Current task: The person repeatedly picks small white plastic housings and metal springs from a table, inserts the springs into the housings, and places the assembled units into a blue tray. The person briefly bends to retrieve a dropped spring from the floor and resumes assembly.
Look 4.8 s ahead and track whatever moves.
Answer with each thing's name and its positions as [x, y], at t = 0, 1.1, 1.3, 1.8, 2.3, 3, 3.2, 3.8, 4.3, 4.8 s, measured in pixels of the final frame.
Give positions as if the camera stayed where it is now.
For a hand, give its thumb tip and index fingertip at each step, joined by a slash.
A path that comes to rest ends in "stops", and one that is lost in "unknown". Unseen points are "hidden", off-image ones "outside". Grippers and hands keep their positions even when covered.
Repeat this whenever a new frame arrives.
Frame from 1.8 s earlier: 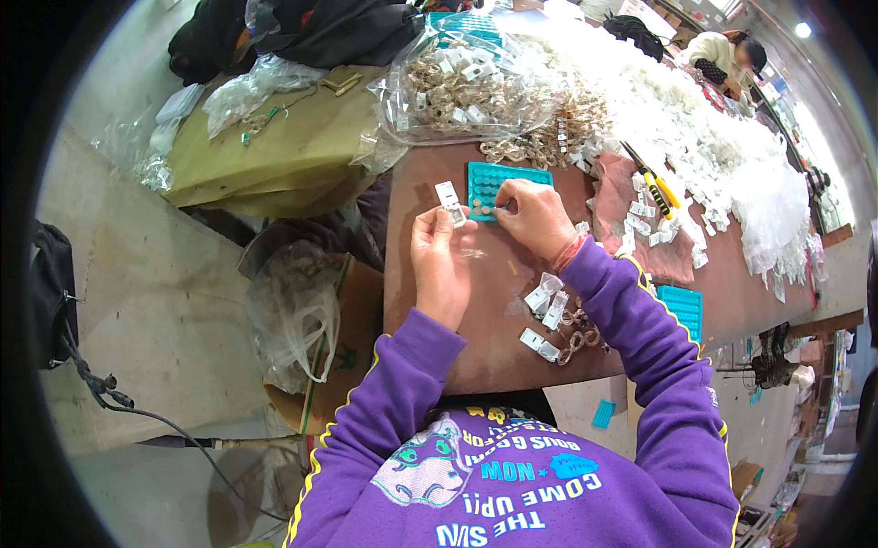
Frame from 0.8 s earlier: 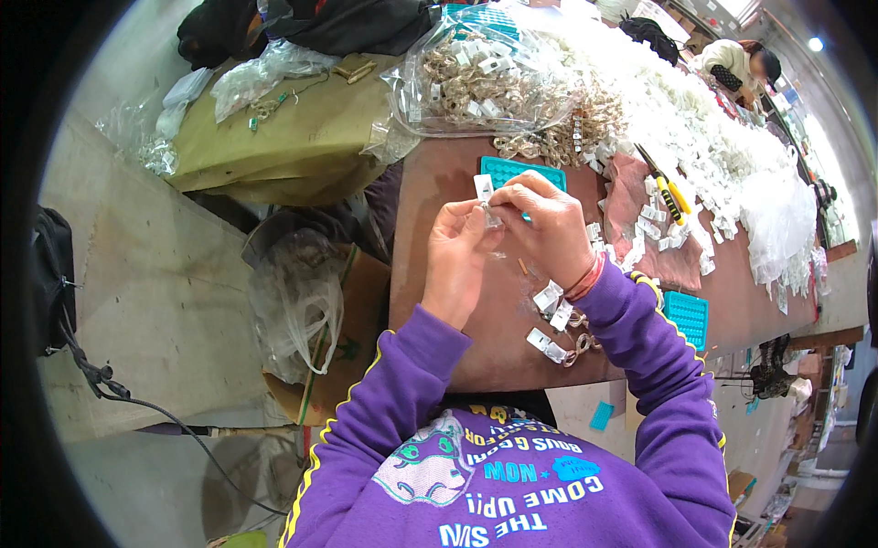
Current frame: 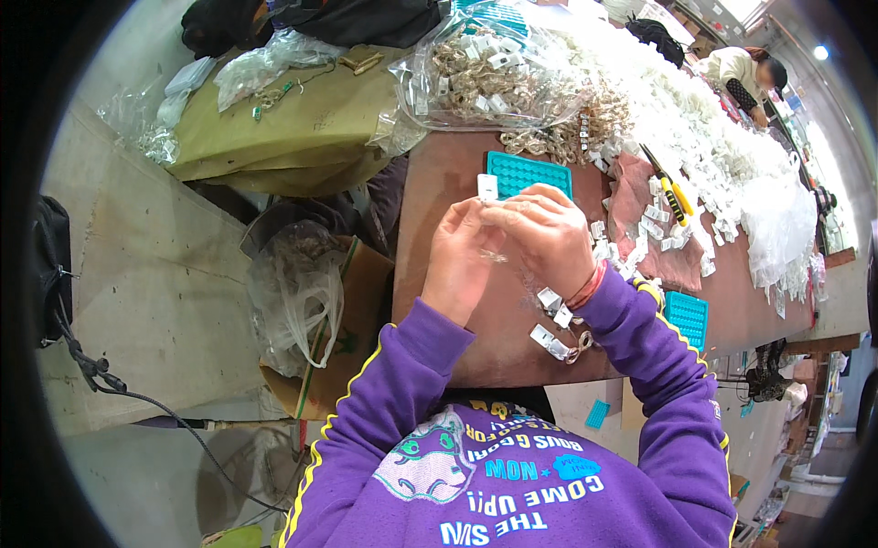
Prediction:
white plastic housing with wire coil: [488, 189] [501, 200] [501, 209] [515, 208] [506, 223] [507, 226] [514, 226] [497, 210] [505, 213] [525, 226]
left hand: [471, 200]/[478, 198] [487, 205]/[491, 200] [487, 205]/[491, 203] [494, 212]/[506, 205] [491, 211]/[510, 207] [491, 211]/[504, 206] [494, 216]/[510, 209] [484, 206]/[484, 196] [491, 208]/[493, 199] [507, 220]/[517, 209]
right hand: [505, 214]/[497, 195] [509, 206]/[503, 188] [512, 210]/[505, 189] [527, 201]/[524, 182] [511, 238]/[508, 211] [511, 245]/[509, 218] [517, 246]/[517, 221] [556, 264]/[549, 257] [546, 256]/[547, 254] [542, 219]/[542, 217]

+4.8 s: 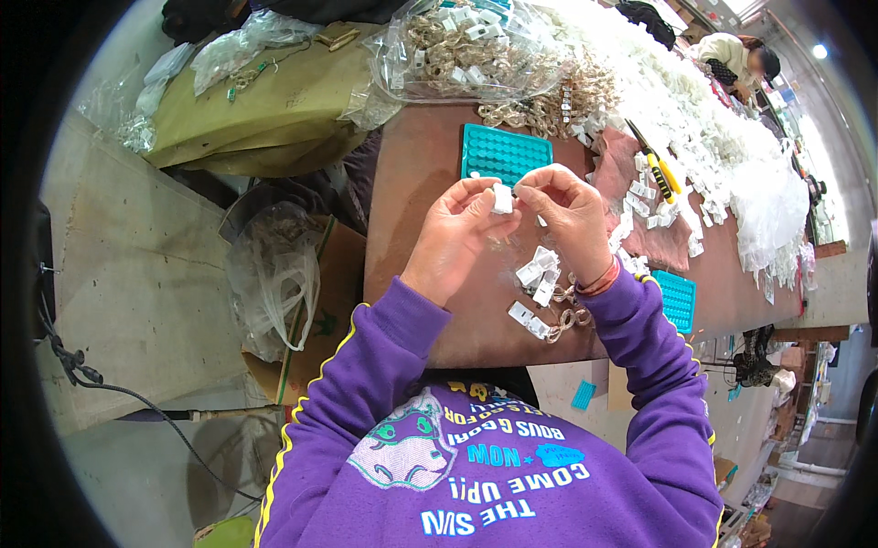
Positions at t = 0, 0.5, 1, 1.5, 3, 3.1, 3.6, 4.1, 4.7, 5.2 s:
white plastic housing with wire coil: [502, 199] [506, 206] [509, 209] [518, 212] hidden hidden hidden hidden hidden hidden
white hinged plastic housing: hidden hidden hidden hidden [506, 182] [485, 203] [477, 239] [443, 245] [453, 254] [463, 242]
coiled copper LED wire: hidden hidden hidden hidden hidden hidden [550, 299] [527, 325] [532, 306] [537, 291]
left hand: [483, 192]/[494, 182] [494, 197]/[503, 189] [494, 200]/[506, 195] [520, 221]/[527, 207] [514, 205]/[512, 182] [505, 228]/[497, 209] [522, 247]/[531, 233] [494, 245]/[499, 233] [500, 247]/[493, 233] [474, 247]/[488, 232]
right hand: [520, 192]/[520, 189] [523, 203]/[525, 197] [525, 207]/[527, 201] [547, 201]/[549, 192] [582, 246]/[590, 247] [586, 242]/[592, 244] [546, 273]/[543, 273] [523, 287]/[519, 284] [512, 266]/[520, 250] [536, 244]/[526, 236]

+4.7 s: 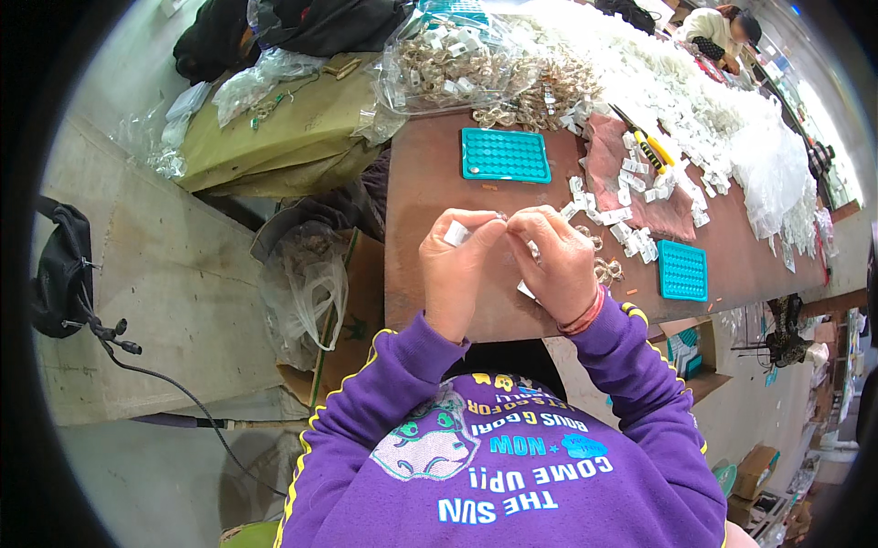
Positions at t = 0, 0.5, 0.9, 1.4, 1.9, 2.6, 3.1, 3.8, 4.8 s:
white hinged plastic housing: [457, 233] [466, 224] [486, 218] [495, 225] [494, 226] [487, 223] [488, 224] [463, 183] [472, 163]
coiled copper LED wire: [533, 272] [536, 259] [534, 264] [509, 288] [512, 266] [520, 289] [508, 265] [492, 234] [491, 218]
left hand: [497, 223]/[490, 212] [475, 226]/[488, 215] [485, 230]/[479, 217] [497, 245]/[489, 232] [495, 247]/[486, 237] [487, 240]/[474, 232] [488, 246]/[476, 238] [450, 191]/[456, 189] [465, 173]/[469, 170]
right hand: [510, 238]/[514, 221] [529, 217]/[520, 212] [523, 225]/[515, 221] [511, 247]/[504, 244] [512, 251]/[511, 256] [505, 261]/[508, 259] [518, 257]/[519, 254] [508, 217]/[502, 208] [481, 170]/[483, 161]

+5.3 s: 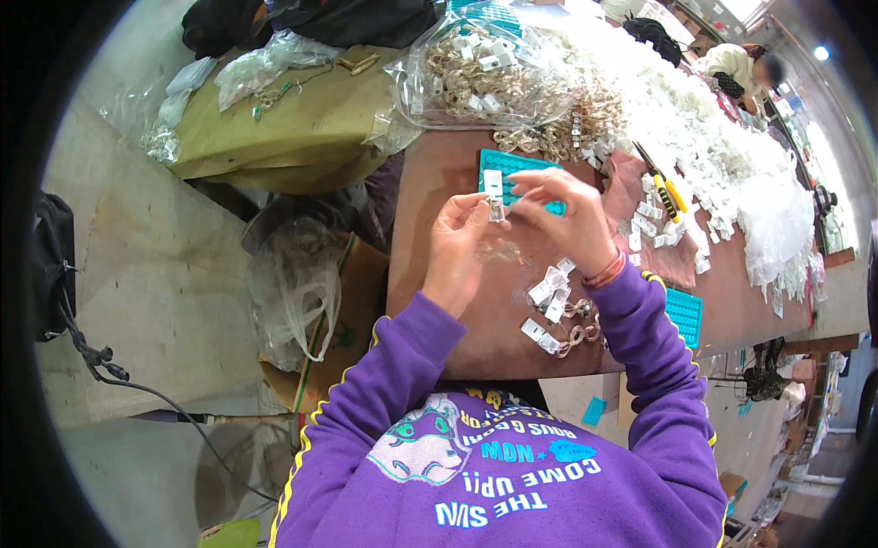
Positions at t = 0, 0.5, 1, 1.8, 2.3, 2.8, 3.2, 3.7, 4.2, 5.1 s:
white hinged plastic housing: [494, 195] [468, 190] [460, 192] [450, 189] [454, 190] [493, 199] [498, 198] [500, 199] [504, 197] [509, 204]
coiled copper LED wire: [502, 251] [484, 241] [473, 242] [465, 238] [467, 241] [499, 264] stops
teal plastic tray, nearly empty: [523, 178] [520, 184] [654, 213] [684, 321] [694, 321] [691, 304] stops
left hand: [482, 202]/[486, 197] [455, 196]/[459, 192] [448, 198]/[451, 193] [434, 196]/[442, 191] [439, 197]/[447, 193] [481, 207]/[486, 201] [487, 207]/[491, 200] [489, 205]/[494, 199] [491, 204]/[495, 200] [496, 209]/[498, 204]
right hand: [520, 205]/[521, 183] [545, 200]/[554, 194] [682, 233]/[672, 231] [691, 348]/[691, 344] [667, 334]/[680, 315] [574, 182]/[571, 175] [557, 178]/[557, 170] [560, 174]/[562, 168] [555, 175]/[553, 169] [523, 214]/[516, 204]

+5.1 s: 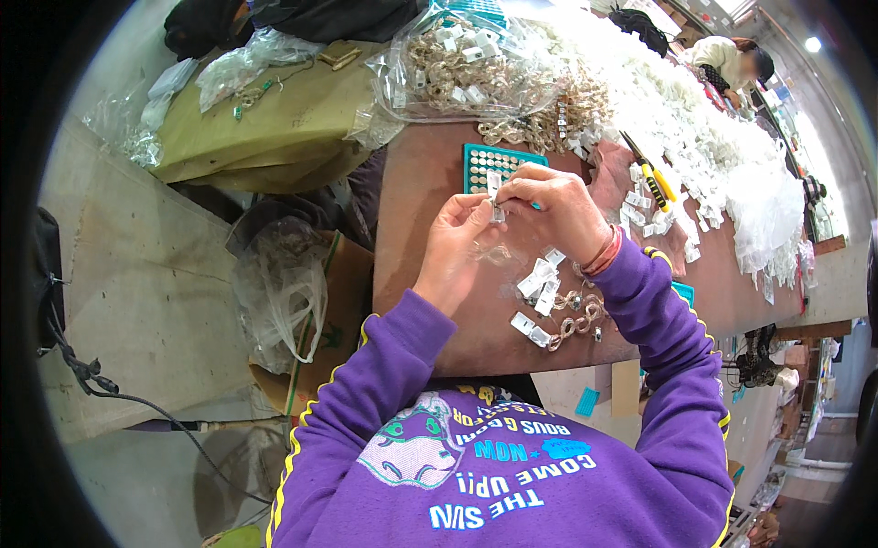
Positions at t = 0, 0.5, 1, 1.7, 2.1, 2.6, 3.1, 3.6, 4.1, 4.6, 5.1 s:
white hinged plastic housing: [495, 196] [498, 200] [479, 192] [506, 214] [489, 215] [507, 213] [510, 223] [507, 217] [488, 201] stops
coiled copper LED wire: [491, 253] [496, 256] [491, 256] [502, 269] [494, 262] [514, 255] [508, 263] [508, 259] [490, 244] stops
left hand: [482, 202]/[484, 197] [483, 204]/[486, 199] [470, 201]/[474, 199] [491, 211]/[503, 205] [473, 206]/[495, 200] [493, 213]/[506, 206] [504, 222]/[506, 211] [488, 209]/[500, 202] [473, 198]/[479, 188] [481, 207]/[487, 194] [478, 202]/[486, 193]
right hand: [510, 206]/[502, 196] [505, 200]/[500, 186] [500, 217]/[484, 203] [509, 207]/[511, 194] [495, 230]/[490, 208] [512, 231]/[508, 208] [513, 236]/[508, 211] [510, 229]/[504, 203] [557, 232]/[549, 224] [546, 234]/[544, 225] [551, 238]/[543, 232]

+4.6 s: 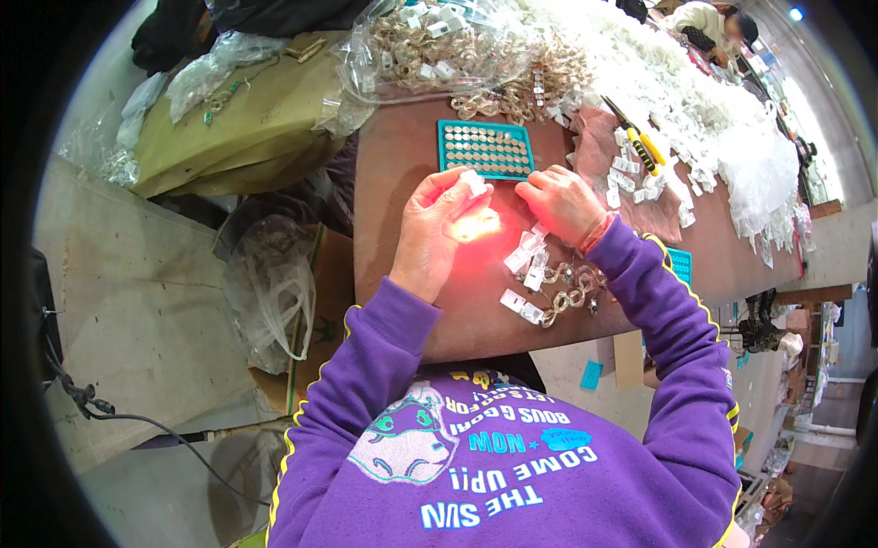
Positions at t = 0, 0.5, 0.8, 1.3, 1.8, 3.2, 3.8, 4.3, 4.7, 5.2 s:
white hinged plastic housing: [472, 182] [472, 180] [468, 181] [480, 187] [496, 201] stops
coiled copper LED wire: [475, 225] [477, 223] [469, 224] [470, 230] [480, 240] stops
left hand: [458, 183]/[464, 170] [455, 179]/[463, 169] [452, 177]/[460, 169] [465, 184]/[472, 177] [480, 192]/[498, 183] [487, 195]/[498, 190] [478, 191]/[490, 184] unknown
right hand: [532, 206]/[528, 197] [537, 211]/[528, 205] [531, 205]/[527, 200] [531, 199]/[528, 187] [527, 200]/[515, 186] [523, 202]/[522, 194] [526, 213]/[527, 202] [531, 209]/[540, 204] [543, 200]/[539, 191] [518, 205]/[519, 196]

